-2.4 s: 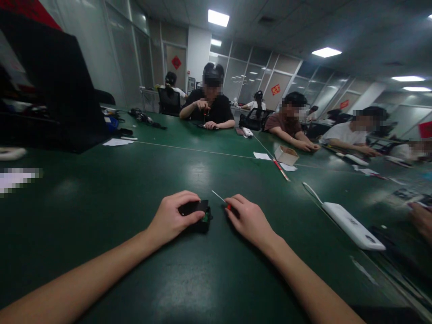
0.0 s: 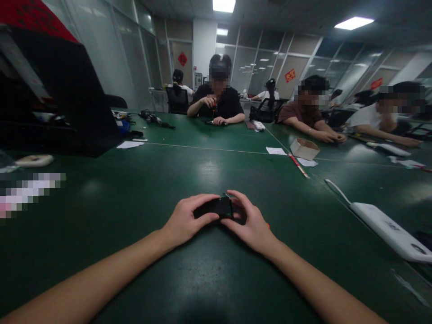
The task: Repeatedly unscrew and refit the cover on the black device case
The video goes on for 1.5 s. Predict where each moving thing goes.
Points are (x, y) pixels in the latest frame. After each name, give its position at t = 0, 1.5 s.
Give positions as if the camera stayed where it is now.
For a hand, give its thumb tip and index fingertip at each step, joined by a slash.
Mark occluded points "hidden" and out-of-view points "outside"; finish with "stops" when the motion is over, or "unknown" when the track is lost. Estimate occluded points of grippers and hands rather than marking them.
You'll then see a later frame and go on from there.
left hand: (218, 214)/(220, 197) (211, 204)/(213, 193)
right hand: (223, 221)/(226, 193) (226, 210)/(225, 199)

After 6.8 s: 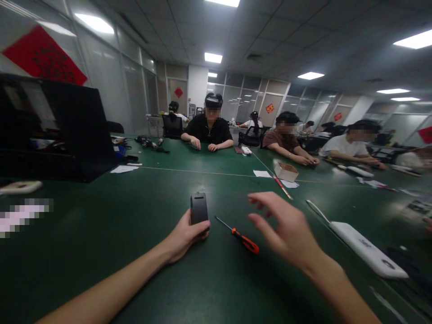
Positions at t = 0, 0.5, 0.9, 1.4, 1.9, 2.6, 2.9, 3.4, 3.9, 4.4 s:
orange and black screwdriver: (237, 234) (236, 226) (228, 234) (225, 241) (226, 239) (225, 238) (225, 239) (225, 236) stops
left hand: (210, 221)/(206, 217) (208, 221)/(201, 213) (204, 223)/(198, 202) (204, 224)/(199, 205) (205, 223)/(199, 205) (205, 216)/(203, 211) stops
right hand: (241, 222)/(240, 200) (233, 228)/(230, 228) (225, 235)/(218, 230) (221, 235)/(212, 236) (224, 244)/(216, 235) (220, 239)/(213, 228) (221, 241)/(213, 229) (226, 242)/(217, 227) (229, 243)/(219, 227) (230, 242)/(219, 227)

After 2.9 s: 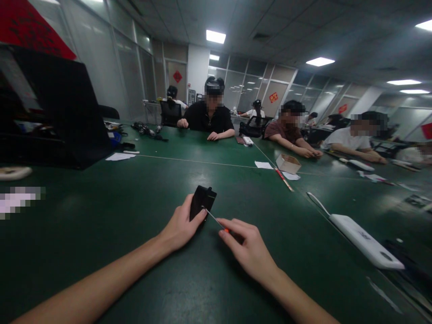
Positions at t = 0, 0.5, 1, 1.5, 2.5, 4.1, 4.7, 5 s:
black device case with green circuit board: (203, 205) (203, 205) (203, 206) (203, 205) (204, 206) (207, 218) (206, 236) (204, 233)
black device cover: (200, 203) (200, 204) (200, 204) (200, 204) (201, 204) (207, 215) (207, 232) (203, 226)
orange and black screwdriver: (227, 230) (227, 227) (227, 228) (226, 226) (232, 237) (236, 227) (234, 227) (242, 226)
right hand: (221, 232)/(213, 220) (227, 233)/(218, 218) (230, 234)/(219, 218) (231, 233)/(220, 218) (228, 227)/(218, 225) (220, 225)/(231, 231) (234, 230)/(228, 229) (247, 226)/(239, 224)

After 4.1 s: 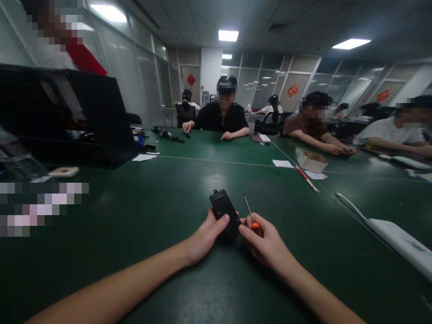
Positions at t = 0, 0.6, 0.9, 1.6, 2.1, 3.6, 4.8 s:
black device case with green circuit board: (225, 216) (225, 234) (222, 231) (222, 230) (226, 240) (218, 238) (226, 233)
black device cover: (225, 213) (225, 230) (221, 224) (222, 223) (225, 234) (192, 201) (201, 212)
orange and black screwdriver: (255, 226) (253, 226) (262, 226) (259, 228) (248, 232) (260, 225) (260, 225)
right hand: (239, 223)/(250, 231) (253, 230)/(246, 228) (267, 227)/(258, 224) (261, 230)/(252, 227) (249, 235)/(238, 226) (238, 248)/(238, 219) (237, 250)/(232, 231)

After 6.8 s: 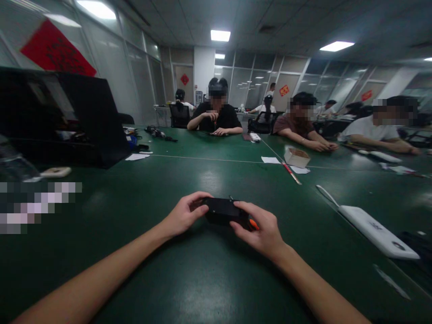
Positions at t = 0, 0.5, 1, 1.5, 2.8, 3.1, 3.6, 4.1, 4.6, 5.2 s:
black device case with green circuit board: (223, 213) (222, 212) (223, 211) (225, 212) (214, 217) (214, 216) (211, 210) (213, 210) (200, 192) (197, 188)
black device cover: (223, 208) (222, 208) (223, 208) (225, 209) (213, 214) (214, 214) (212, 207) (214, 207) (200, 189) (197, 187)
orange and black screwdriver: (243, 213) (243, 213) (243, 213) (243, 213) (243, 213) (243, 213) (243, 213) (243, 213) (238, 214) (232, 215)
left hand: (209, 208)/(213, 199) (209, 210)/(212, 198) (208, 209)/(211, 196) (209, 205)/(213, 193) (212, 205)/(211, 194) (211, 203)/(215, 199) (217, 213)/(222, 206) (220, 220)/(225, 207) (209, 200)/(206, 192) (207, 200)/(201, 187)
right hand: (234, 224)/(234, 204) (232, 225)/(235, 198) (233, 224)/(237, 197) (233, 224)/(234, 200) (221, 219)/(218, 207) (220, 221)/(215, 209) (218, 221)/(212, 206) (215, 223)/(210, 214) (238, 219)/(236, 215) (231, 218)/(223, 209)

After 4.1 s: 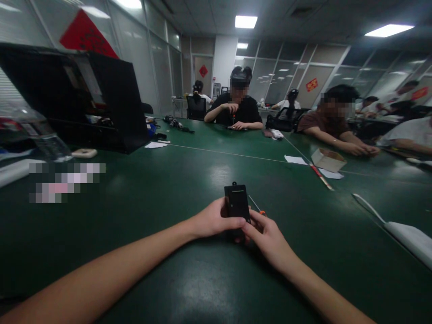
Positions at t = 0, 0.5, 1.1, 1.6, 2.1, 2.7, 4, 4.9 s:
black device case with green circuit board: (237, 208) (221, 187) (218, 182) (219, 183) (220, 185) (222, 191) (225, 192) (227, 193)
black device cover: (237, 204) (221, 183) (218, 181) (218, 182) (218, 186) (220, 192) (222, 193) (225, 191)
orange and black screwdriver: (263, 213) (259, 215) (253, 216) (252, 217) (252, 219) (249, 222) (248, 221) (253, 220)
left hand: (246, 220)/(249, 205) (231, 196)/(226, 187) (228, 196)/(221, 181) (229, 197)/(222, 181) (228, 199)/(221, 181) (229, 203)/(223, 185) (229, 205)/(224, 189) (232, 197)/(227, 192)
right hand: (238, 222)/(231, 212) (261, 220)/(258, 216) (256, 218)/(245, 208) (254, 218)/(243, 209) (252, 220)/(241, 212) (250, 226)/(239, 215) (254, 229)/(241, 215) (250, 219)/(242, 211)

